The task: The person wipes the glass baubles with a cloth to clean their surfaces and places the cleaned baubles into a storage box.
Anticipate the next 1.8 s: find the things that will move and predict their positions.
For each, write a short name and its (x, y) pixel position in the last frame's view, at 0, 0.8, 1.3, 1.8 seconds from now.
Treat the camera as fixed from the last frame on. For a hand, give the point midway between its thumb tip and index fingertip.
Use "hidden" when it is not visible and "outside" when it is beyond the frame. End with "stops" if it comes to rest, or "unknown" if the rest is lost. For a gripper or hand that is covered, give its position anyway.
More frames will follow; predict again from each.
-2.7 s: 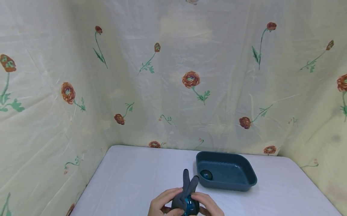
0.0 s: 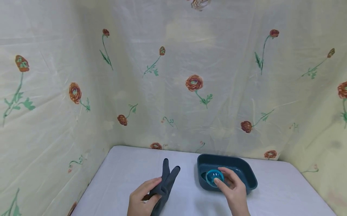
dark gray cloth: (163, 188) (178, 195) (181, 201) hidden
teal glass bauble: (215, 178) (223, 170) (223, 173) hidden
left hand: (169, 181) (186, 194) (195, 203) unknown
right hand: (220, 167) (226, 160) (224, 163) unknown

